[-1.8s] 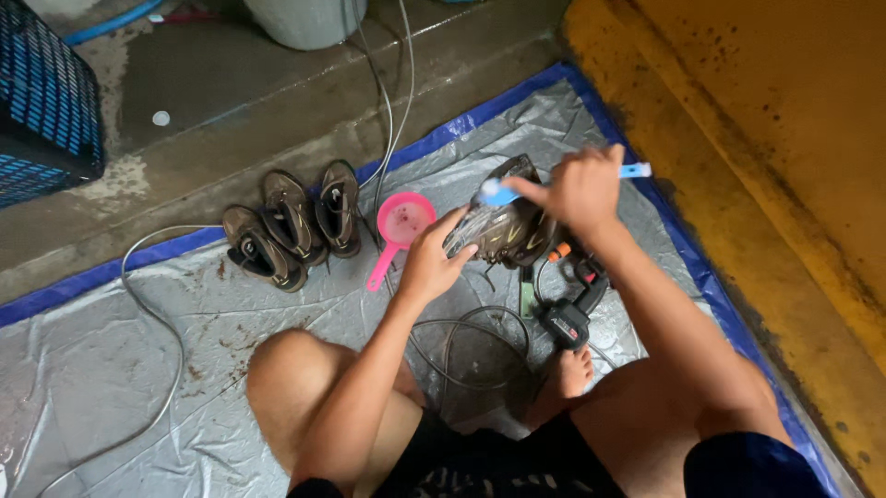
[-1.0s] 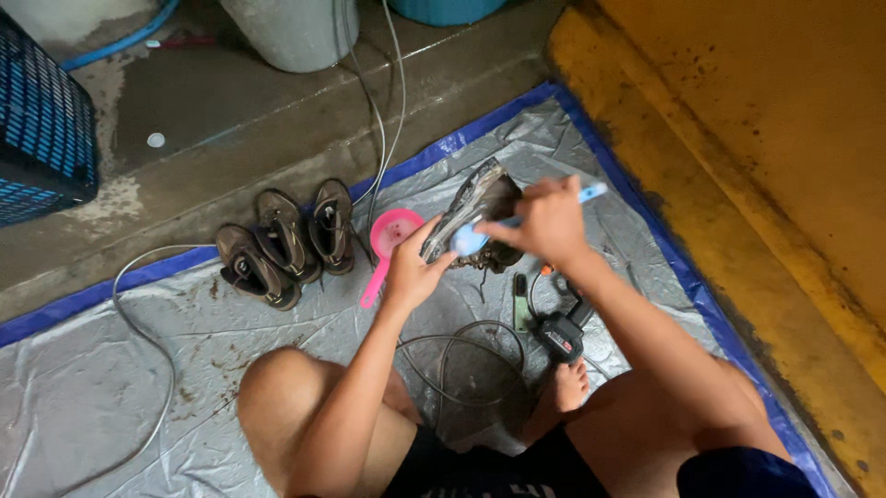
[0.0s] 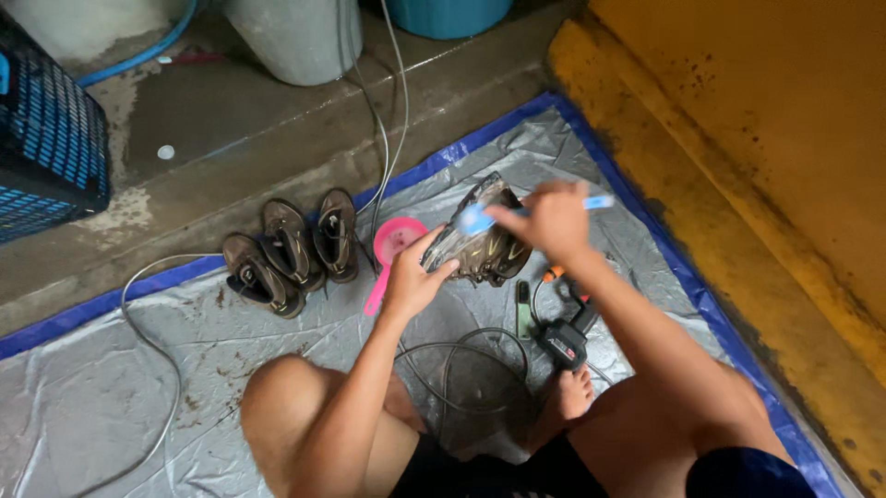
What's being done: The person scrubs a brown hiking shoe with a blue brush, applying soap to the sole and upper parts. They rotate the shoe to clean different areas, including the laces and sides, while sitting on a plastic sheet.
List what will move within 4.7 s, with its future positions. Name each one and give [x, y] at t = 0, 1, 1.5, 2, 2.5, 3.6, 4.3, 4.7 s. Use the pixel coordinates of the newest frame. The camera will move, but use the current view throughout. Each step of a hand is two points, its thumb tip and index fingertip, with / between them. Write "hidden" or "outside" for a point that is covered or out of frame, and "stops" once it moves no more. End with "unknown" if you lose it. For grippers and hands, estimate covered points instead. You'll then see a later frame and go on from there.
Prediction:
brown hiking shoe: [482, 238] [489, 246] [489, 248] [486, 248] [494, 236] [468, 251] [469, 262] [465, 259]
blue scrub brush: [533, 212] [556, 197] [534, 213] [566, 195] [547, 187] [530, 194] [518, 216] [545, 202]
left hand: [457, 262]/[446, 225] [460, 268]/[454, 229] [461, 268]/[454, 230] [457, 270]/[452, 228] [463, 272]/[455, 223] [476, 261]/[434, 200] stops
right hand: [488, 213]/[526, 216] [516, 195]/[556, 202] [489, 216]/[526, 216] [523, 192]/[564, 197] [505, 203]/[518, 211] [508, 190]/[527, 207] [471, 236]/[513, 226] [497, 214]/[542, 210]

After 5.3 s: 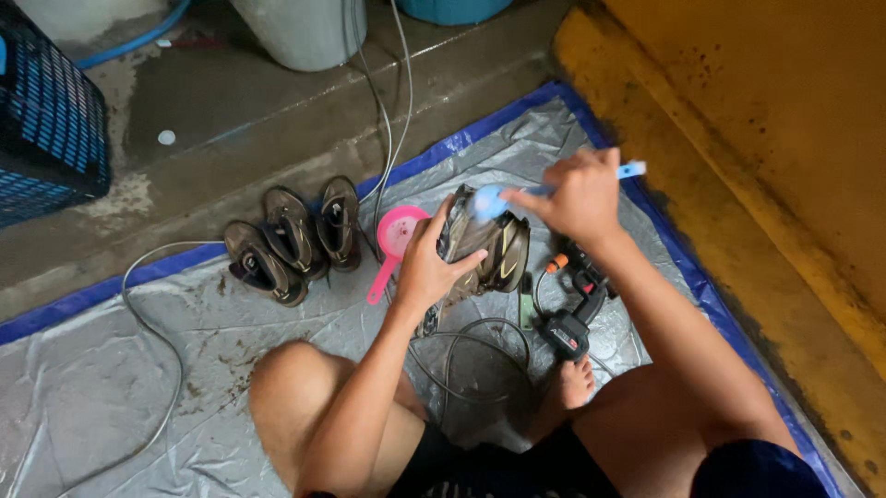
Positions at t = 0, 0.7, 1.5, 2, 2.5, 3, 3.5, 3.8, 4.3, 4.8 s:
brown hiking shoe: [478, 249] [480, 255] [477, 262] [476, 253] [466, 248] [467, 247] [465, 247] [457, 230] [489, 237] [474, 228]
blue scrub brush: [554, 188] [547, 183] [524, 214] [546, 199] [558, 202] [572, 191] [545, 206] [523, 193] [521, 178] [507, 186]
left hand: [484, 255]/[448, 193] [486, 263]/[455, 200] [484, 261]/[453, 200] [482, 260]/[449, 200] [477, 256]/[443, 193] [474, 254]/[440, 195] [475, 253]/[439, 195] [469, 243]/[397, 183] [500, 280]/[452, 217] [492, 278]/[462, 230]
right hand: [502, 196]/[549, 195] [499, 189]/[544, 189] [477, 226]/[523, 222] [497, 208]/[542, 207] [510, 214]/[553, 211] [525, 199]/[570, 197] [506, 214]/[547, 218] [506, 202]/[512, 216] [501, 203]/[503, 199] [484, 221]/[504, 214]

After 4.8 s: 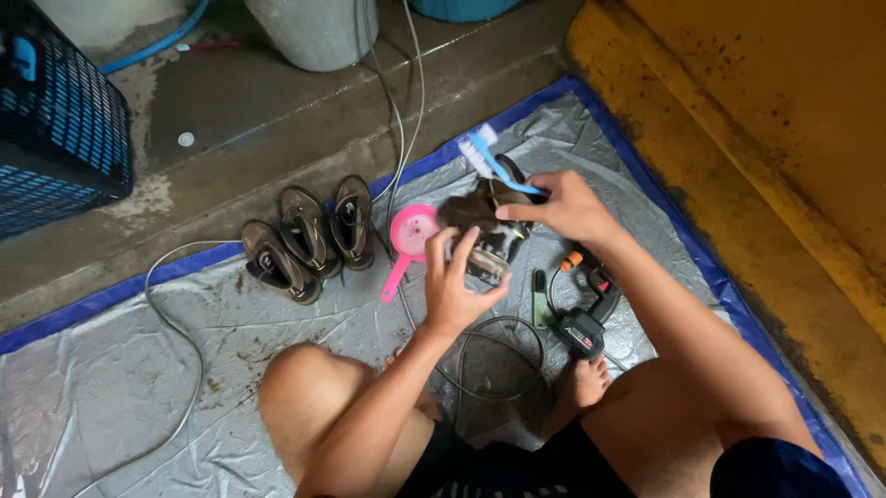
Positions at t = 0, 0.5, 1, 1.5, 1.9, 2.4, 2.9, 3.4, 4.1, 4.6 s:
brown hiking shoe: [487, 225] [467, 206] [472, 206] [481, 233] [468, 233] [468, 232] [474, 234] [472, 232] [472, 229] [467, 226]
blue scrub brush: [521, 184] [546, 172] [546, 170] [555, 194] [560, 187] [546, 198] [549, 197] [551, 192] [564, 186] [549, 180]
left hand: [505, 276]/[475, 228] [492, 266]/[491, 240] [493, 270]/[489, 234] [487, 263]/[453, 219] [480, 259]/[444, 219] stops
right hand: [497, 219]/[517, 212] [518, 190]/[519, 199] [516, 190]/[518, 203] [510, 194]/[553, 201] [508, 195]/[553, 197] [500, 217]/[536, 205] [507, 215]/[541, 203] [509, 206]/[547, 198] [517, 192]/[556, 193] [525, 167]/[532, 186]

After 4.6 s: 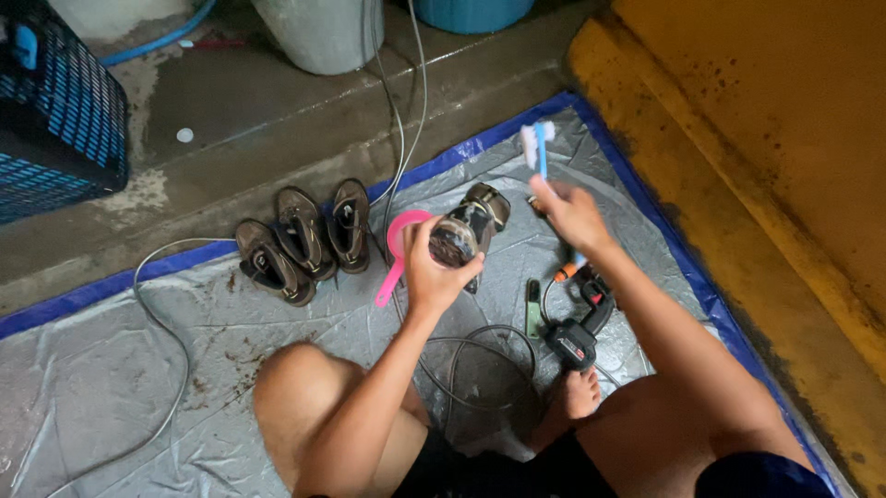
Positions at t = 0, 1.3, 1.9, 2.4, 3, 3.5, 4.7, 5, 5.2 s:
brown hiking shoe: [468, 232] [490, 256] [494, 259] [504, 263] [487, 260] stops
blue scrub brush: [550, 191] [539, 194] [542, 193] [545, 191] [543, 183] [570, 183] [546, 197] stops
left hand: [478, 260]/[444, 220] [479, 246]/[455, 218] [498, 269]/[462, 225] [503, 267]/[487, 212] [488, 253]/[471, 204] [489, 253]/[456, 197] [486, 254]/[458, 199] [489, 257]/[461, 203] [487, 259]/[466, 202]
right hand: [527, 177]/[532, 196] [516, 229]/[518, 186] [520, 227]/[518, 191] [522, 219]/[518, 188] [538, 165]/[545, 197] [512, 190]/[561, 192] [496, 206]/[544, 205] [495, 206]/[542, 205] [492, 214]/[542, 211]

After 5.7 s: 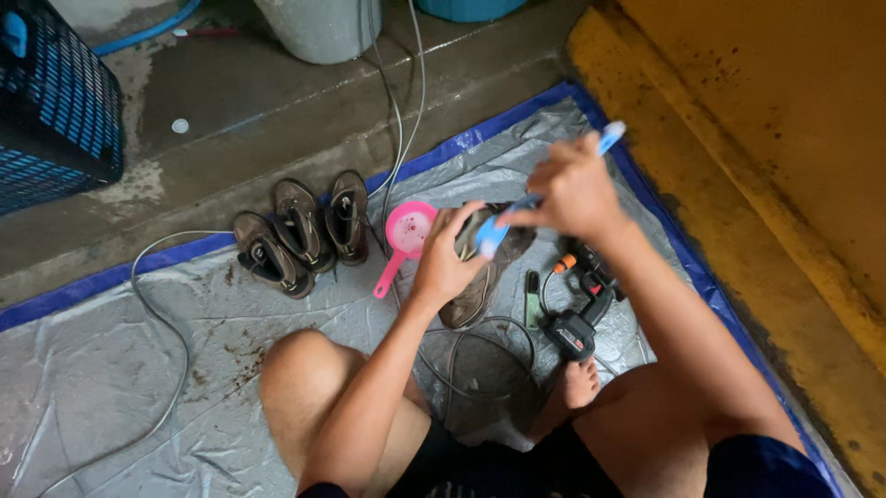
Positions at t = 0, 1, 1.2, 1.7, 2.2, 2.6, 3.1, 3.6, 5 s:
brown hiking shoe: [480, 264] [433, 271] [402, 282] [402, 288] [402, 291] [415, 280] [484, 265] [489, 271] [480, 267]
blue scrub brush: [544, 194] [515, 217] [483, 224] [451, 223] [451, 232] [475, 188] [536, 197] [536, 199] [559, 184]
left hand: [491, 257]/[483, 202] [436, 253]/[411, 216] [407, 264]/[380, 227] [412, 280]/[393, 241] [411, 280]/[388, 244] [421, 270]/[402, 228] [484, 253]/[467, 201] [492, 254]/[477, 204] [479, 250]/[459, 200]
right hand: [492, 220]/[538, 199] [503, 211]/[499, 201] [471, 227]/[467, 226] [439, 223]/[445, 228] [440, 234]/[444, 240] [453, 192]/[471, 194] [489, 216]/[539, 200] [490, 219]/[538, 201] [508, 197]/[556, 186]

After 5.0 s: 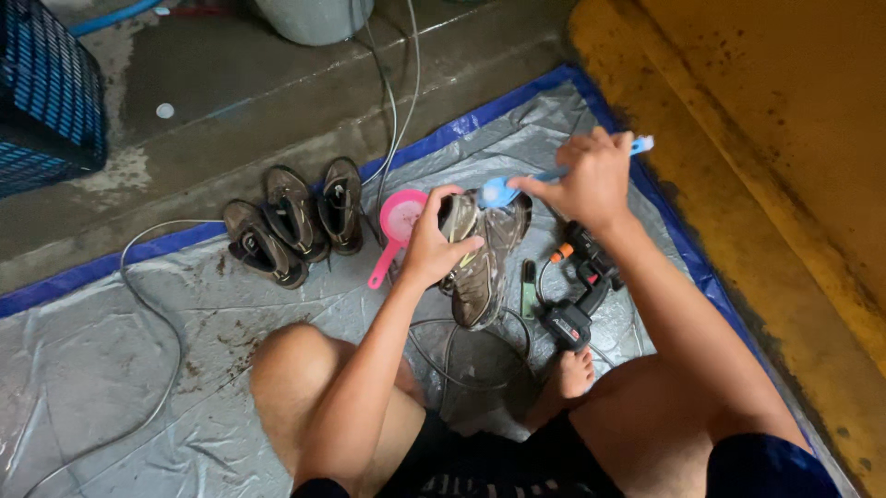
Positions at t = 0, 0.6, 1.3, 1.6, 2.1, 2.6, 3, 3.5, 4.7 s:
brown hiking shoe: [482, 257] [473, 252] [475, 254] [471, 252] [472, 252] [469, 251] [465, 244] [471, 249] [471, 258]
blue scrub brush: [563, 172] [551, 199] [566, 168] [565, 169] [547, 183] [549, 187] [576, 167] [534, 186] [528, 186]
left hand: [481, 240]/[460, 187] [471, 234]/[448, 184] [470, 236]/[450, 185] [471, 239]/[453, 189] [476, 240]/[460, 192] [471, 238]/[454, 190] [464, 230]/[438, 182] [469, 233]/[442, 182] [478, 241]/[459, 187]
right hand: [511, 185]/[561, 174] [505, 228]/[551, 203] [513, 188]/[566, 170] [519, 180]/[567, 172] [502, 192]/[548, 189] [505, 203]/[547, 192] [531, 177]/[577, 170] [489, 204]/[535, 190] [483, 197]/[531, 191]

